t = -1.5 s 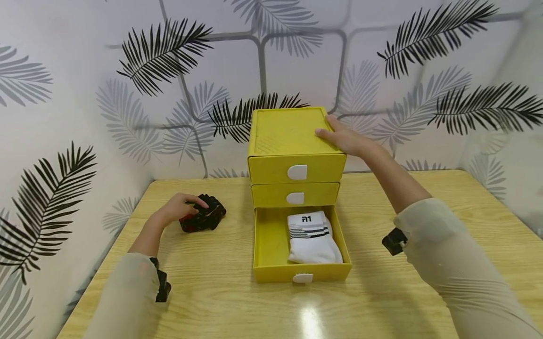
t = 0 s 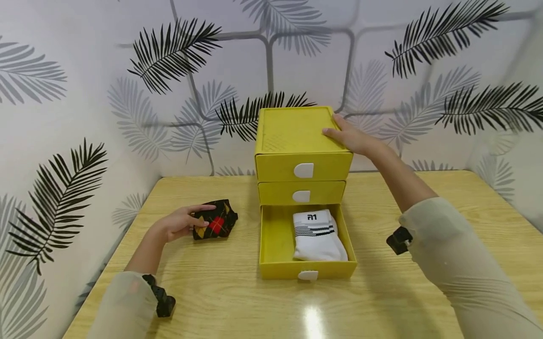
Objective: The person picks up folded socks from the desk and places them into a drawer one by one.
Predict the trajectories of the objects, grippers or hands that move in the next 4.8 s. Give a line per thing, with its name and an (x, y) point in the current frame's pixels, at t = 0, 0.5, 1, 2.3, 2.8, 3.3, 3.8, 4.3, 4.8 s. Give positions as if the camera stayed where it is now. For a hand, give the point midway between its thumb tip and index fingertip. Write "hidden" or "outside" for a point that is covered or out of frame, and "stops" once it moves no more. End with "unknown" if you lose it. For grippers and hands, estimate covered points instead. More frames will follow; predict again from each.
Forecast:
black argyle socks: (215, 220) (220, 216) (230, 217) (286, 237) (290, 236) (286, 238) stops
left hand: (218, 210) (222, 207) (231, 208) (285, 225) (288, 223) (286, 222) (317, 271) (312, 262) (310, 250)

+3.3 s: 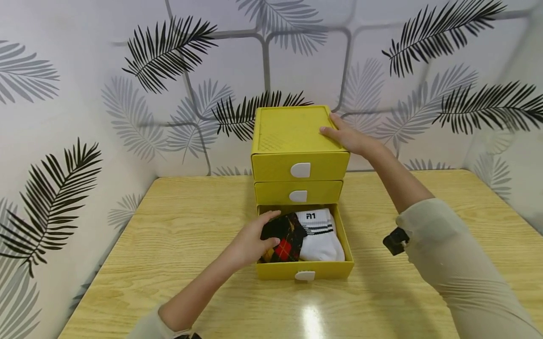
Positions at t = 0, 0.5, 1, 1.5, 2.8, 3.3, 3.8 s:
yellow drawer with white tab: (304, 250) (304, 250) (304, 250) (303, 242) (300, 227) (298, 220) hidden
left hand: (283, 222) (314, 272) (309, 263) (307, 251) (304, 228) (302, 220) unknown

